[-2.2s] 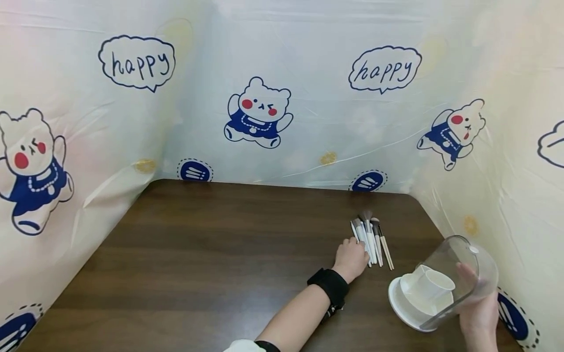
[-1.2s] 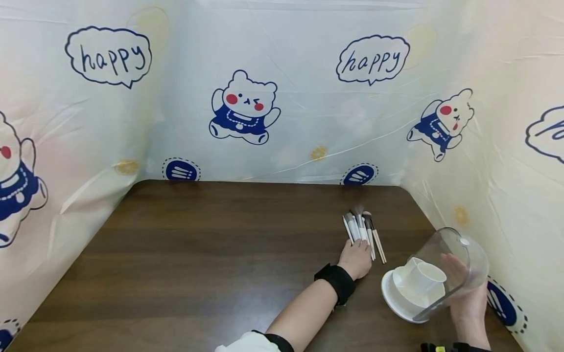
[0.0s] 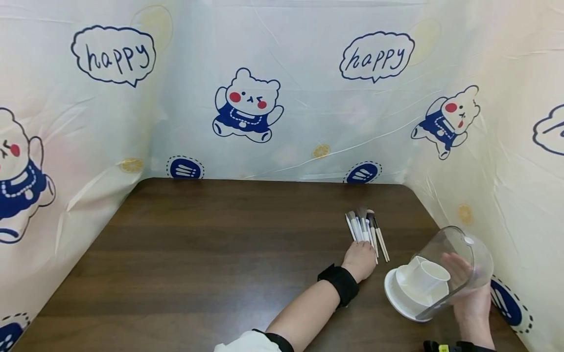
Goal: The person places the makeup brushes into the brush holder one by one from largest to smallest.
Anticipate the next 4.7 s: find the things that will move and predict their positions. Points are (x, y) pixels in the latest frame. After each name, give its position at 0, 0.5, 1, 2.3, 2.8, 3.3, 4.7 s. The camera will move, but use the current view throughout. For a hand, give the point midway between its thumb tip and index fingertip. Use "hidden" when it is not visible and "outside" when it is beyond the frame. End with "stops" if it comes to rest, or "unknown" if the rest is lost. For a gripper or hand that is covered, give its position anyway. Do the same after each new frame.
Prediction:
white brush holder with clear dome: (437, 275) (436, 278) (435, 278) (435, 278) (434, 280) (435, 281) (423, 293)
large fluffy powder brush with white handle: (365, 230) (364, 237) (364, 239) (366, 240) (365, 242) (365, 243) (371, 239)
thin white brush with fine tip: (351, 230) (349, 234) (337, 233) (319, 240) stops
left hand: (364, 256) (365, 268) (361, 252) (359, 251) (360, 253) (361, 255) (365, 246)
right hand: (460, 260) (458, 262) (458, 263) (459, 264) (458, 264) (457, 266) (446, 276)

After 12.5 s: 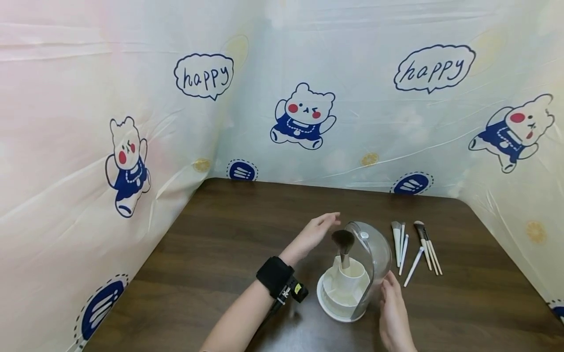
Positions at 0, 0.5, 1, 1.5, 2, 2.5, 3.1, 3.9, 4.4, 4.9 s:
white brush holder with clear dome: (354, 273) (355, 273) (350, 270) (346, 263) (344, 261) (344, 262) (345, 262) (339, 261) stops
large fluffy powder brush with white handle: (345, 255) (344, 255) (341, 252) (335, 250) (332, 252) (333, 253) (332, 254) (334, 261) (335, 263) (337, 265)
left hand: (330, 217) (346, 213) (339, 222) (324, 225) (323, 222) (320, 205) (335, 208) (321, 214) (321, 206) (333, 211)
right hand: (380, 276) (367, 300) (356, 300) (356, 287) (355, 276) (354, 293) (345, 297) (347, 282) (349, 290) unknown

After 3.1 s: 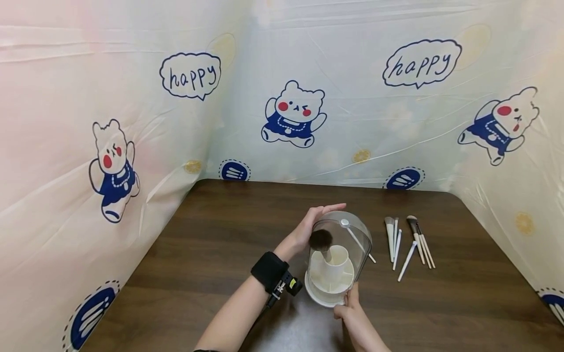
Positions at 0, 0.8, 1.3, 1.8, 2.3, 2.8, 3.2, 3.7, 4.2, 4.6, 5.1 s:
white brush holder with clear dome: (337, 260) (332, 259) (331, 260) (330, 261) (327, 263) (326, 265) (326, 265) (322, 257) stops
large fluffy powder brush with white handle: (325, 252) (327, 259) (328, 261) (330, 263) (339, 267) (339, 267) (339, 266) (337, 255) (336, 251) stops
left hand: (327, 206) (312, 213) (312, 204) (324, 209) (319, 213) (317, 209) (325, 213) (315, 208) (308, 204) stops
right hand: (339, 295) (341, 280) (343, 288) unknown

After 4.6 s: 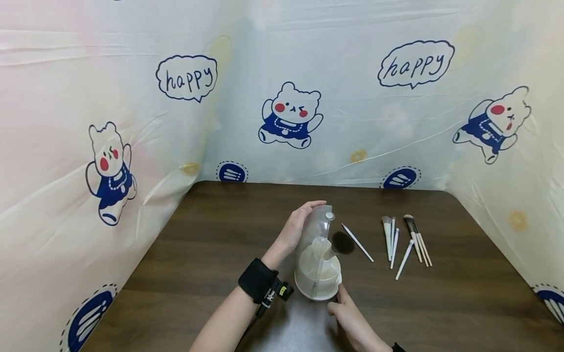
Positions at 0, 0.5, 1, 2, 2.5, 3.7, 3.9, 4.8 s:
angled brush with brown ferrule and beige handle: (414, 238) (414, 238) (414, 238) (414, 238) (413, 235) (411, 233) (412, 232) (396, 206)
right hand: (329, 298) (330, 289) (331, 287) (402, 217) (411, 228) (407, 236) (409, 235) (394, 205)

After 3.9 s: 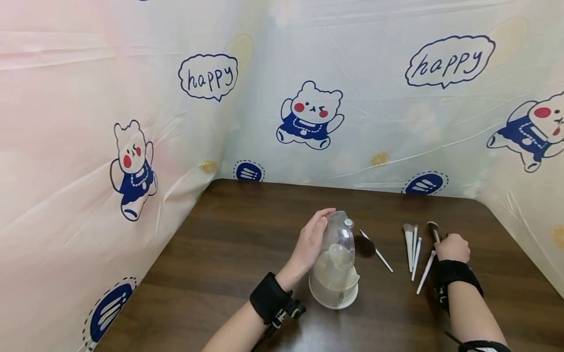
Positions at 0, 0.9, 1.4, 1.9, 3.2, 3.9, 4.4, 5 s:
angled brush with brown ferrule and beige handle: (439, 243) (424, 217) (407, 227) (384, 246) (364, 264) (363, 269) (359, 273) (359, 275)
right hand: (434, 245) (418, 213) (395, 225) (373, 244) (353, 264) (351, 268) (350, 273) (348, 275)

